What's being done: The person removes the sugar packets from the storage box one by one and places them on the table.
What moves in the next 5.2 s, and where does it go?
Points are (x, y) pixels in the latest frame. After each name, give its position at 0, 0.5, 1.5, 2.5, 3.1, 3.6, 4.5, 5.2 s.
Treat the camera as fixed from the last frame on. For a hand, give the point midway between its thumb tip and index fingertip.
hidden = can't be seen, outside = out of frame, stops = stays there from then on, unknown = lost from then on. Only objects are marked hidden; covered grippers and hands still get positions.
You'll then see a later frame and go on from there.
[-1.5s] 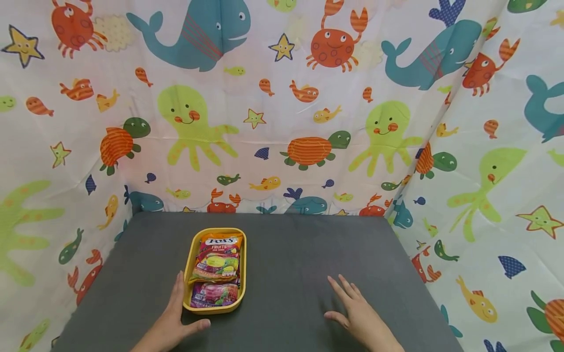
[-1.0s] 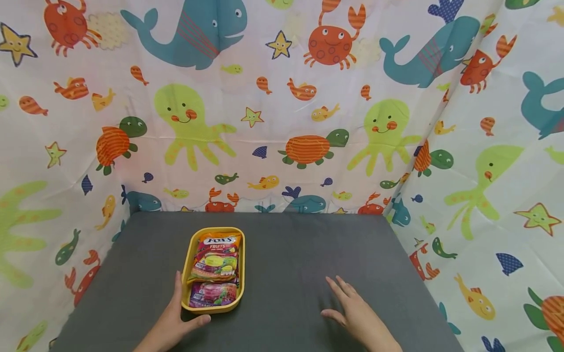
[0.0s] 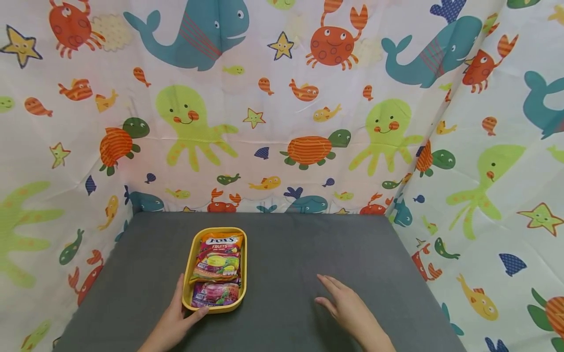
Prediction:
right hand: (317, 286) (311, 281) (294, 275) (286, 271) (280, 268) (277, 267) (268, 261) unknown

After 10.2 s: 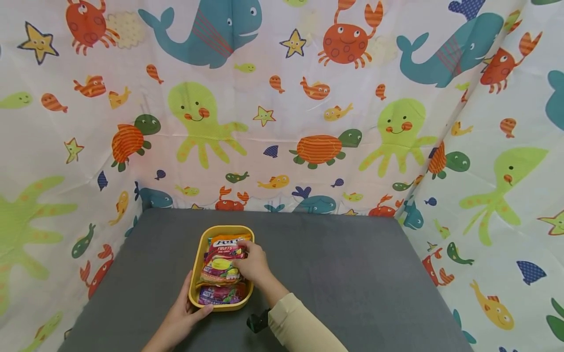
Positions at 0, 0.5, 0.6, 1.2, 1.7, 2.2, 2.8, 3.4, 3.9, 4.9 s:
orange Fox's Fruits candy packet: (224, 260) (227, 256) (228, 256) (236, 250) (247, 244) (258, 239) (269, 236) (275, 236) (279, 237) (279, 242)
right hand: (237, 250) (239, 246) (240, 246) (250, 239) (262, 234) (273, 230) (284, 228) (290, 227) (293, 230) (295, 234)

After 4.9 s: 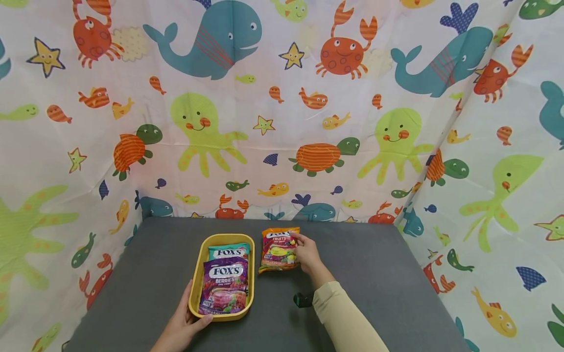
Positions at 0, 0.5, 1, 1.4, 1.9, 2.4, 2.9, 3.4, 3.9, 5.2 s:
right hand: (295, 241) (296, 243) (296, 245) (296, 246) (297, 246) (299, 244) (298, 239) (289, 238) (279, 236) (251, 244)

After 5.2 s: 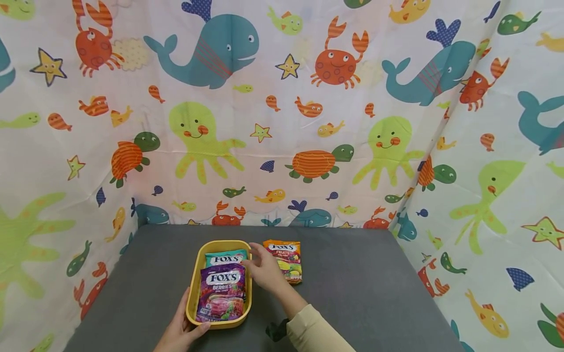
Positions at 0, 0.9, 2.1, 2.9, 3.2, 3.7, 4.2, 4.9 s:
right hand: (248, 250) (230, 265) (227, 278) (226, 282) (226, 281) (224, 282) (225, 282) (230, 277)

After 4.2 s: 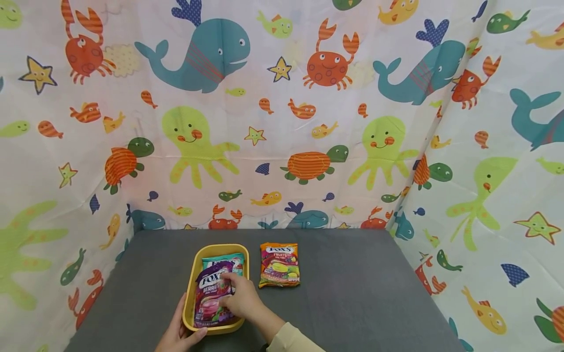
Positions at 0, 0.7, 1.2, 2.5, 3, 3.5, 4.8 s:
purple Fox's Berries candy packet: (216, 294) (219, 291) (223, 288) (243, 278) (252, 276) (263, 272) (302, 260)
right hand: (221, 286) (227, 281) (234, 278) (254, 267) (265, 265) (275, 262) (314, 252)

